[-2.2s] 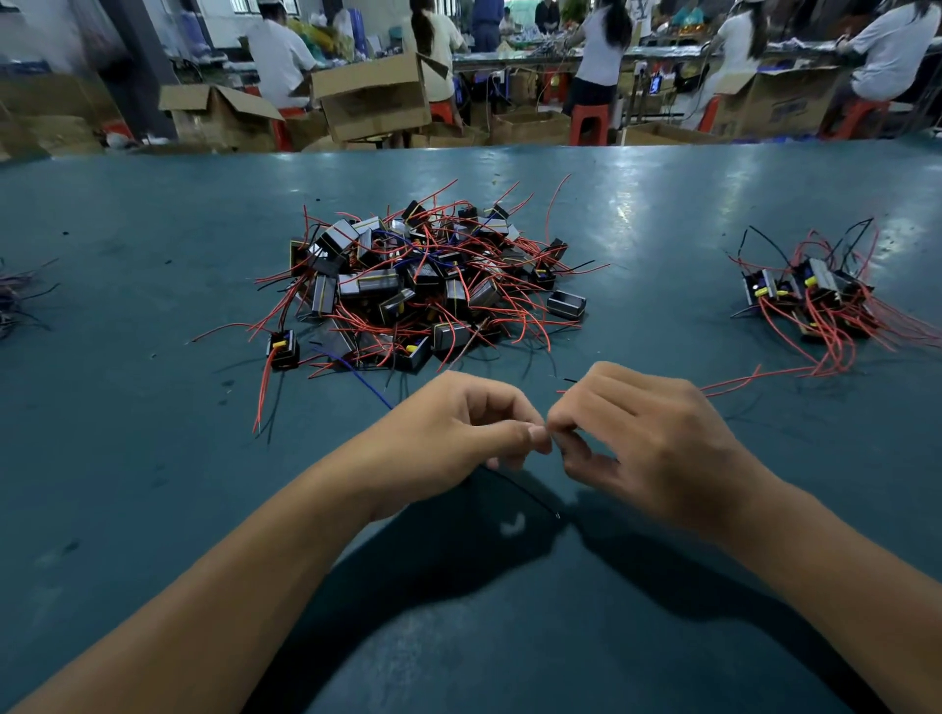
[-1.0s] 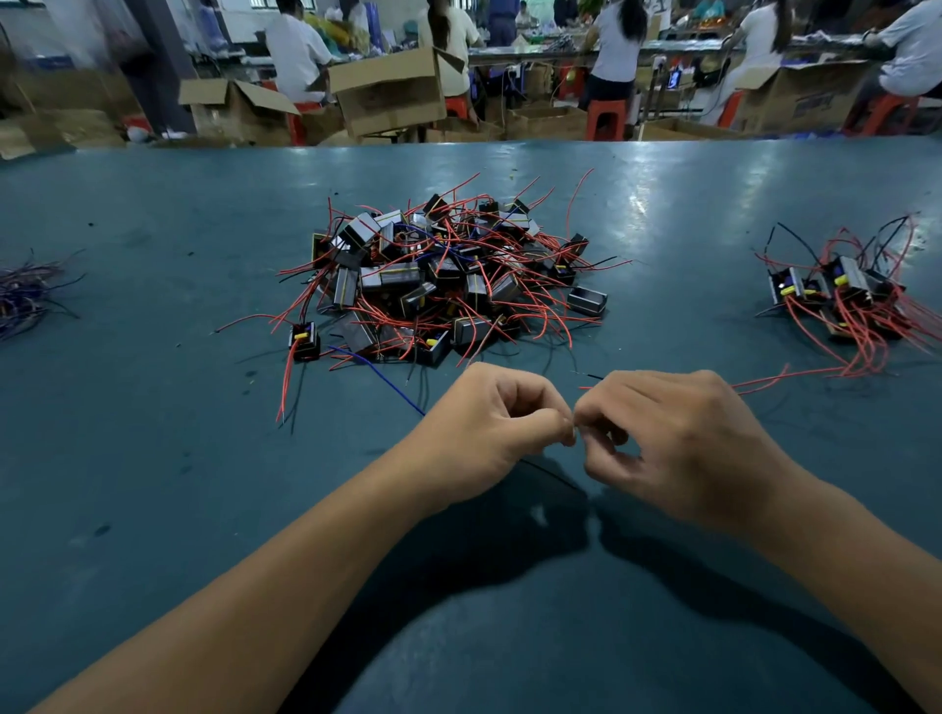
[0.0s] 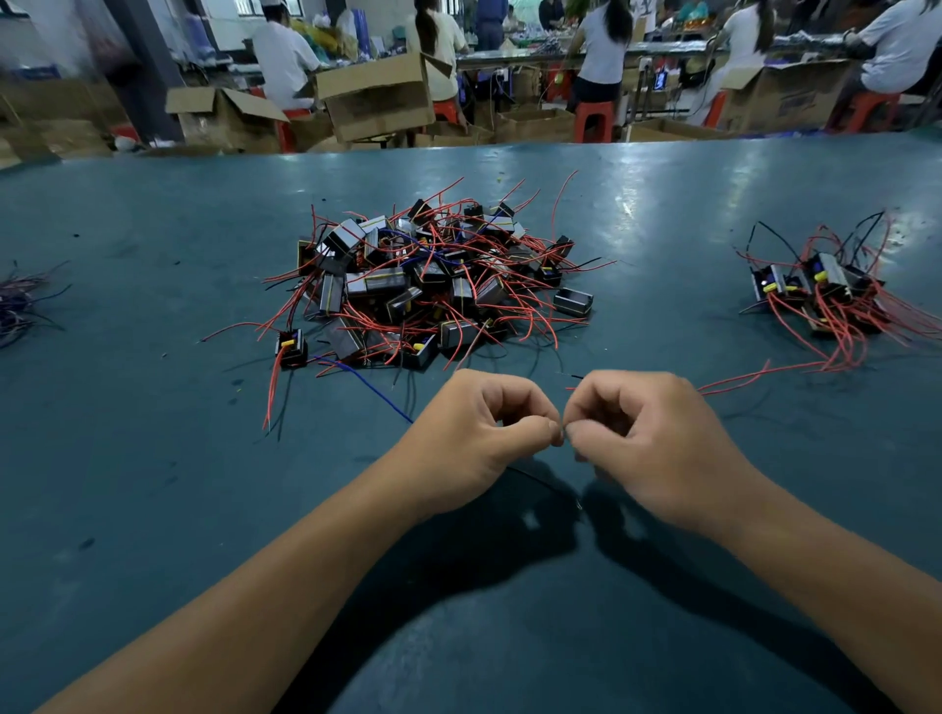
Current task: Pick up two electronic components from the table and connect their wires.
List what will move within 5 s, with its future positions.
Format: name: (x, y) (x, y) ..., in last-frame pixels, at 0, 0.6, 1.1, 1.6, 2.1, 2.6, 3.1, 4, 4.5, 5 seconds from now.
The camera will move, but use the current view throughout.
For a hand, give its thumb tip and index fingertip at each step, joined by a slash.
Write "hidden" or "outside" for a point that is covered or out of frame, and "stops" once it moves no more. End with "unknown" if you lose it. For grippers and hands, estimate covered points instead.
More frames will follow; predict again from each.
black component with blue, red and black wires: (468, 453) (462, 453) (463, 454) (466, 453) (459, 451) (460, 453) (458, 450) (446, 447) (454, 456) (460, 453)
left hand: (552, 426)/(558, 444) (549, 421)/(555, 441) (550, 426)/(552, 441) (547, 422)/(552, 437) (545, 415)/(551, 435) (541, 424)/(544, 438) (539, 418)/(549, 438) (534, 409)/(533, 426) (553, 441)/(547, 442) (553, 437)/(544, 444)
right hand: (569, 425)/(575, 443) (573, 420)/(573, 427) (568, 421)/(576, 439) (574, 417)/(574, 418) (578, 408)/(584, 420) (572, 418)/(575, 428) (573, 420)/(576, 428) (529, 524)/(549, 486) (557, 437)/(569, 437) (570, 450)/(573, 445)

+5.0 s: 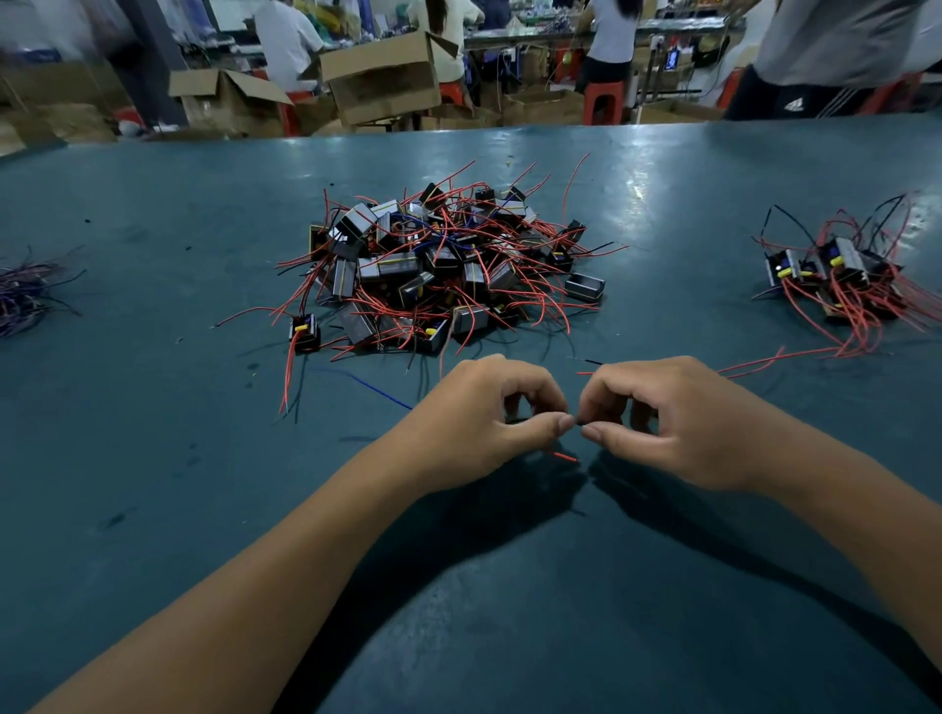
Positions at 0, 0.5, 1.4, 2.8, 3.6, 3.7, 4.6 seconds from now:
left hand: (565, 420)/(556, 426) (568, 413)/(559, 422) (567, 409)/(561, 420) (553, 400)/(551, 406) (555, 403)/(555, 416) stops
right hand: (582, 432)/(585, 427) (585, 420)/(603, 422) (591, 418)/(606, 423) (575, 405)/(580, 411) (586, 405)/(584, 410) (585, 405)/(584, 409) (584, 390)/(582, 399)

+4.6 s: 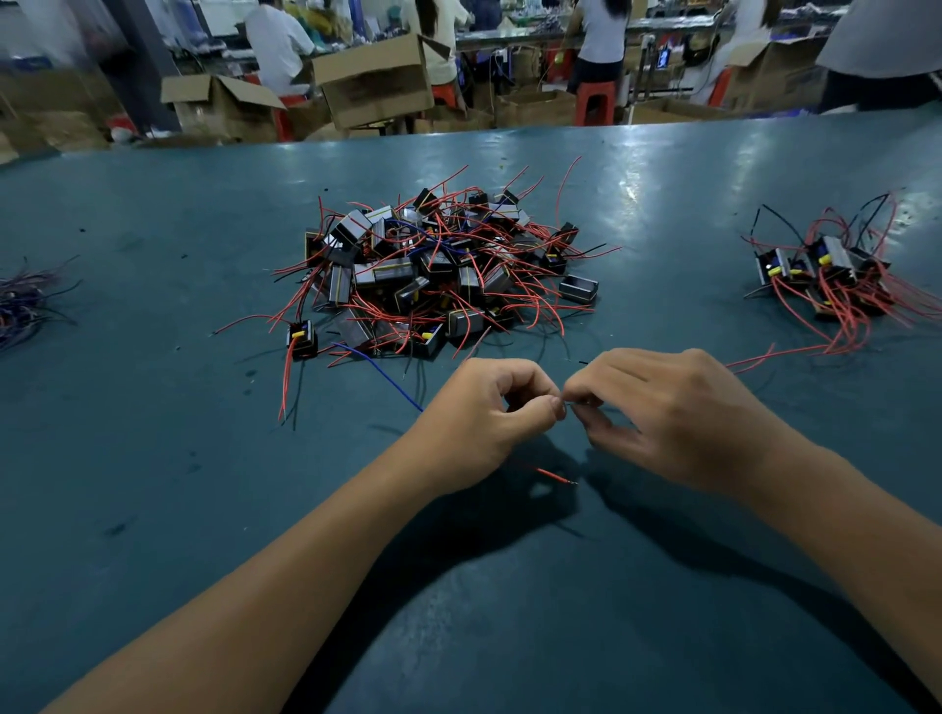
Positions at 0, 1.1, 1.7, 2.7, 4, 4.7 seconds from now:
black component with blue, red and black wires: (475, 446) (476, 446) (485, 444) (461, 437) stops
black component with red and black wires: hidden hidden hidden (653, 391) (663, 395) (640, 406)
left hand: (554, 400)/(554, 418) (550, 397)/(547, 411) (562, 413)/(559, 418) (437, 292)/(449, 273) (473, 422)/(493, 388) (567, 397)/(552, 370)
right hand: (580, 392)/(579, 401) (578, 394)/(580, 401) (575, 420)/(593, 426) (618, 368)/(624, 368) (639, 371)/(642, 378) (617, 382)/(621, 383)

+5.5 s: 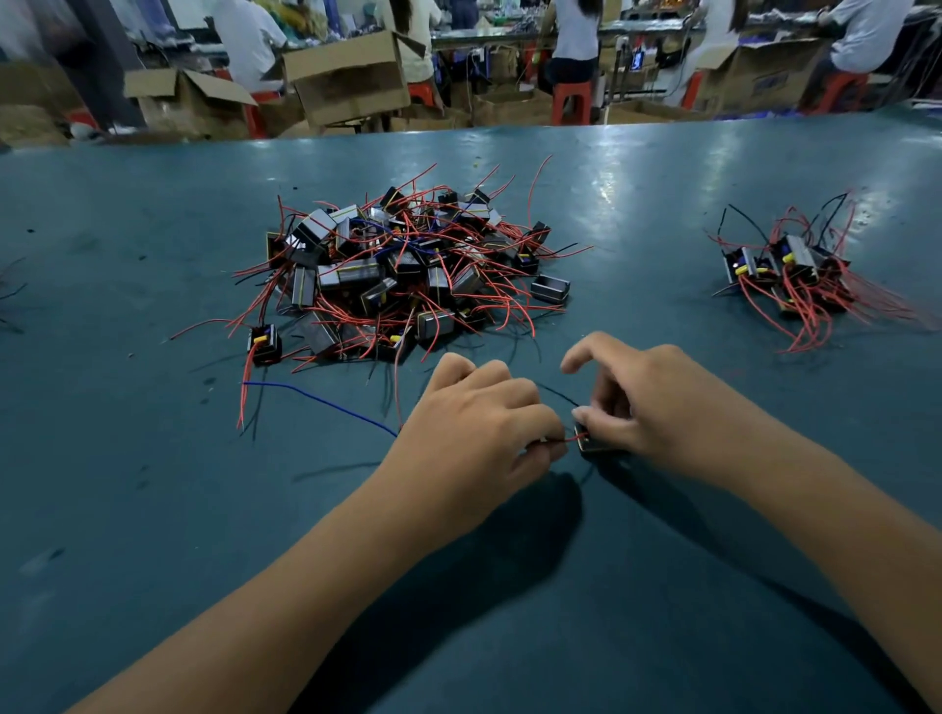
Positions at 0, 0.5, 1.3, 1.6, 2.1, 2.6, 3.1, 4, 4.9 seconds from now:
black component with blue, red and black wires: (439, 456) (437, 450) (425, 447) (422, 443) (414, 441) (418, 444) (417, 441) (436, 447) (442, 453)
black component with red and black wires: (601, 437) (621, 435) (615, 442) (609, 441) (594, 445) hidden hidden (576, 436) (583, 437)
left hand: (563, 437)/(551, 437) (547, 430)/(535, 419) (526, 412)/(523, 400) (519, 419)/(522, 416) (508, 395)/(503, 401) (514, 395)/(511, 405) (511, 393)/(511, 395) (510, 399)/(513, 384) (518, 395)/(509, 407)
right hand: (573, 411)/(565, 381) (574, 428)/(554, 408) (566, 409)/(574, 411) (562, 397)/(568, 404) (539, 390)/(534, 394) (521, 381)/(524, 390) (522, 384)/(525, 394) (520, 402)/(527, 411) (520, 408)/(523, 414)

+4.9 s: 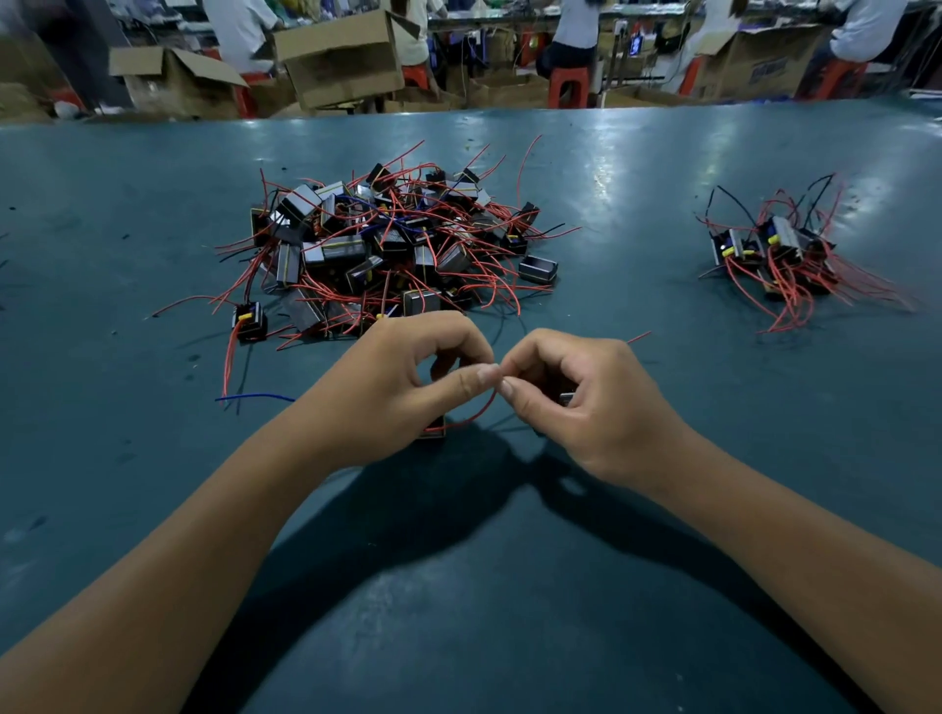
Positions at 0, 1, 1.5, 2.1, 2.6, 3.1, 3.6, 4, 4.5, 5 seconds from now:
black component with red and black wires: (562, 411) (565, 404) (566, 401) (555, 409) (560, 401) (539, 395) (541, 400) (546, 407) (551, 433) (531, 442)
left hand: (498, 369)/(489, 381) (490, 359)/(480, 383) (476, 356)/(481, 370) (492, 372)/(489, 361) (500, 363)/(484, 375) (500, 366)/(511, 356) (476, 364)/(492, 349) (474, 371)/(485, 347) (468, 347)/(480, 353) (472, 345)/(482, 356)
right hand: (500, 382)/(503, 388) (498, 378)/(503, 385) (501, 373)/(509, 384) (499, 374)/(505, 385) (504, 376)/(506, 380) (516, 353)/(518, 363) (563, 305)/(538, 336) (498, 418)/(498, 394) (501, 390)/(504, 390) (480, 449)/(481, 440)

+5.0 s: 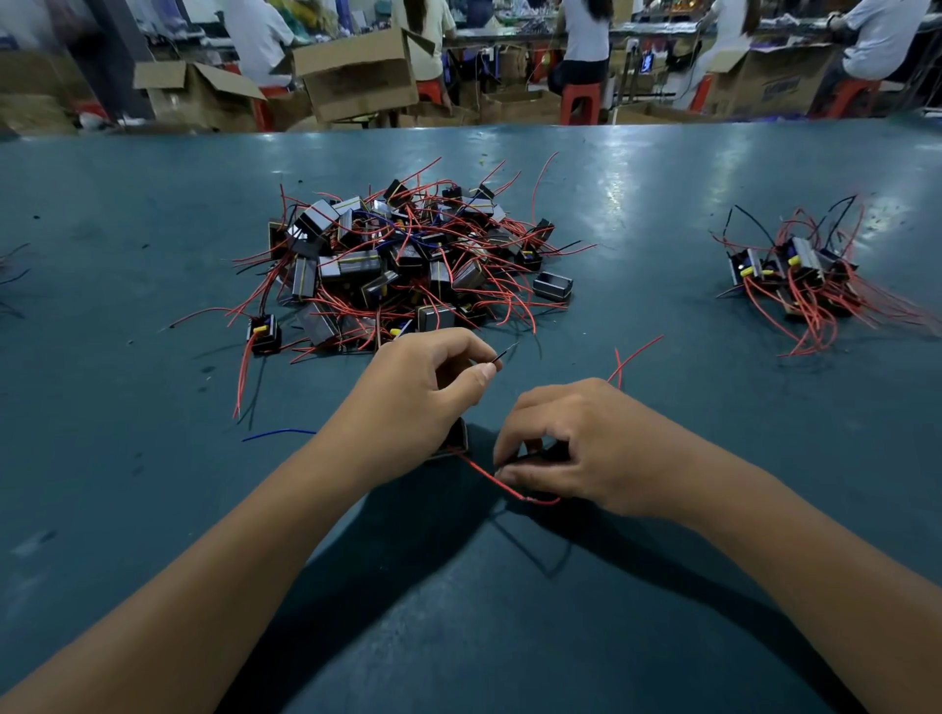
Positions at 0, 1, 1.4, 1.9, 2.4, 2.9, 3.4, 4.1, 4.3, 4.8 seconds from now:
black component with blue, red and black wires: (445, 439) (445, 436) (449, 439) (458, 446) (468, 444) (456, 443) (474, 442) (483, 446) (479, 441) (494, 412)
black component with red and black wires: (548, 465) (562, 452) (565, 453) (559, 454) (561, 443) (580, 417) (572, 466) (560, 459) (559, 457) (557, 451)
left hand: (488, 364)/(498, 376) (481, 360)/(496, 368) (495, 368)/(508, 380) (495, 360)/(500, 360) (514, 374)/(504, 392) (516, 387)/(490, 405) (502, 376)/(523, 394) (520, 386)/(510, 428) (515, 391)/(531, 405) (497, 362)/(508, 365)
right hand: (495, 471)/(496, 462) (517, 418)/(514, 422) (535, 376)/(520, 368) (526, 376)/(526, 380) (526, 379)/(524, 388) (539, 393)/(536, 399) (530, 373)/(528, 372) (525, 370)/(529, 372) (528, 372)/(531, 379) (529, 370)/(532, 380)

